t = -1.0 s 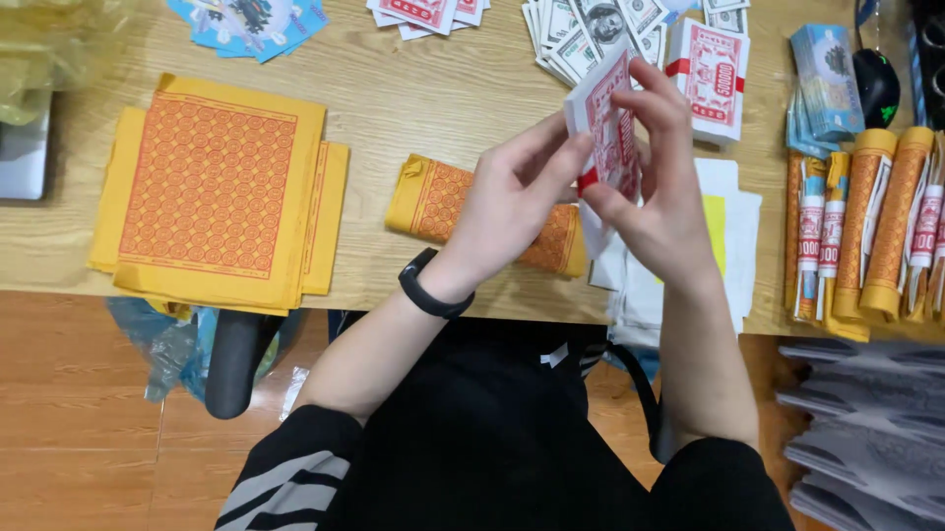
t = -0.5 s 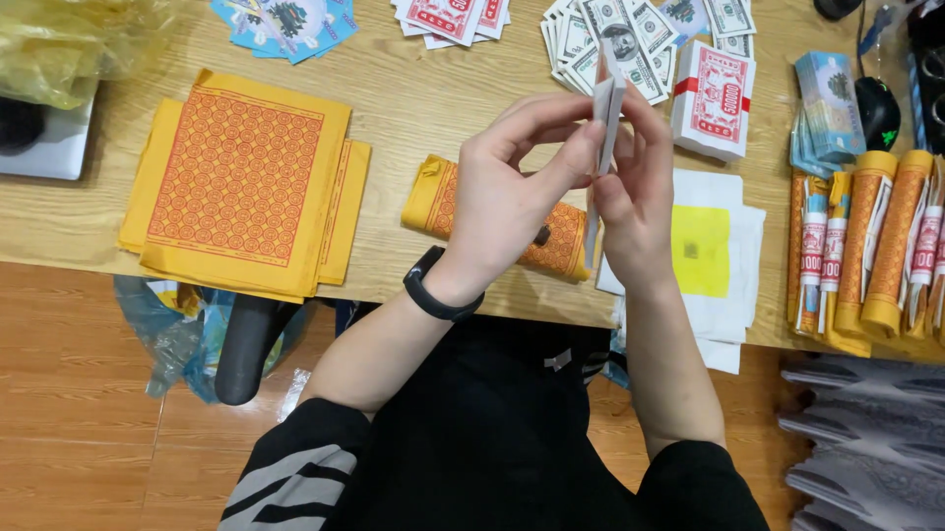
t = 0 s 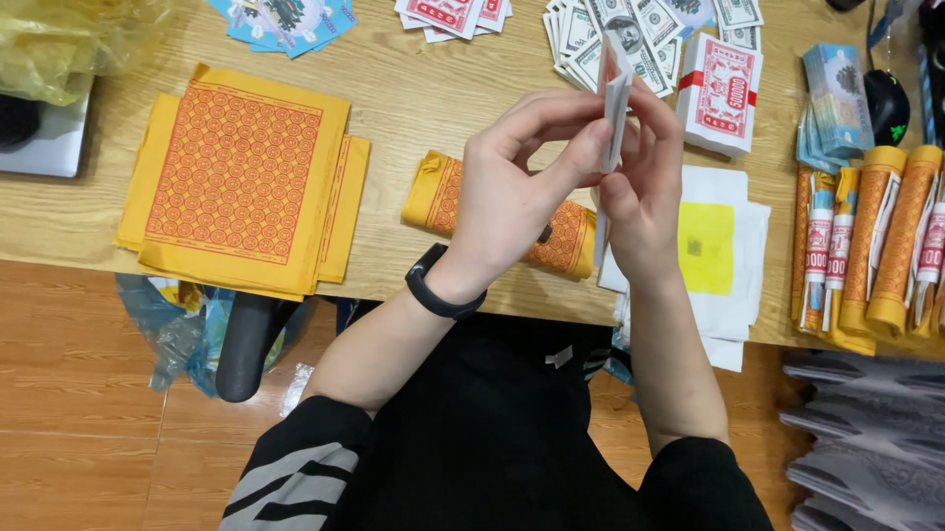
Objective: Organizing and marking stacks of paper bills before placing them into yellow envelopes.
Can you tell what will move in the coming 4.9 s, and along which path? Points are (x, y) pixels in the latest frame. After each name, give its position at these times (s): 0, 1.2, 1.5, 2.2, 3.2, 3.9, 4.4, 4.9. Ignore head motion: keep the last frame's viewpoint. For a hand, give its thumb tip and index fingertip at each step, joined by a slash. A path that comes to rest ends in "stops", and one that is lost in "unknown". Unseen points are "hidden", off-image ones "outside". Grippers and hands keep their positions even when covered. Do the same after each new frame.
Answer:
stack of red and white 500000 bills with red band: (611, 125) (615, 134) (588, 149) (560, 146) (591, 113) (393, 169) (440, 206) (464, 214)
thin bundle of red and white bills: hidden hidden hidden (679, 123) (745, 119) stops
green lighter: (542, 233) (542, 233) (542, 233) (542, 233) (542, 233) (499, 215) (555, 190) (438, 273)
left hand: (603, 133)/(611, 106) (595, 172)/(605, 117) (595, 175)/(599, 120) (530, 123)/(572, 108) (515, 150)/(491, 86) (370, 144)/(410, 103) (415, 191)/(480, 146) (425, 191)/(492, 154)
right hand: (613, 180)/(627, 95) (597, 201)/(589, 157) (585, 184)/(581, 191) (702, 147)/(735, 95) (598, 157)/(608, 148) (515, 236)/(508, 205) (562, 198)/(552, 167) (472, 266)/(452, 251)

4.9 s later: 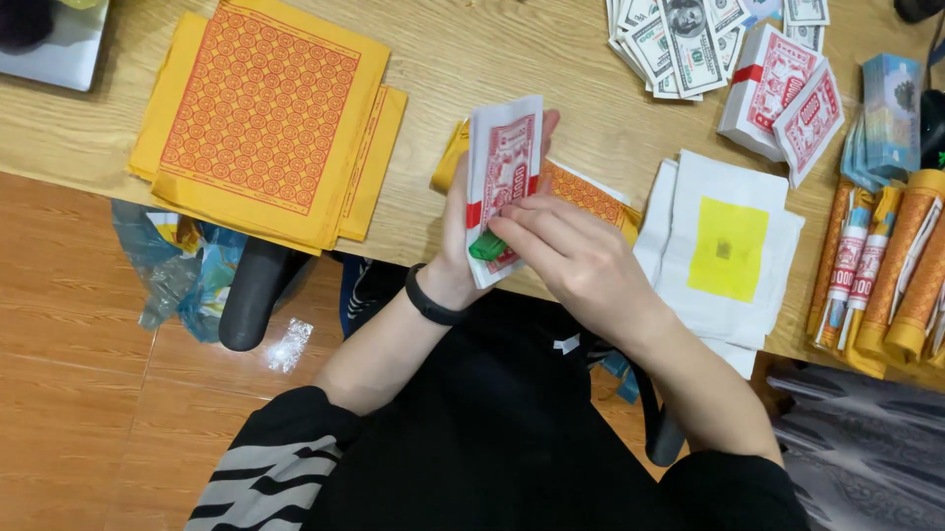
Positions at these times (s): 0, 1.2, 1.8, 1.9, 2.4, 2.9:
stack of red and white 500000 bills with red band: (503, 184) (511, 164) (512, 191) (503, 190) (506, 199) (508, 211)
green lighter: (492, 242) (502, 199) (505, 230) (497, 224) (522, 214) (503, 249)
left hand: (468, 154)/(540, 124) (464, 129)/(539, 136) (460, 122)/(559, 129) (447, 115)/(548, 117) (461, 120)/(572, 128) (462, 163)/(536, 119)
right hand: (516, 239)/(495, 221) (502, 212)/(509, 188) (520, 232)/(502, 220) (518, 225)/(498, 211) (521, 230)/(528, 201) (510, 243)/(504, 236)

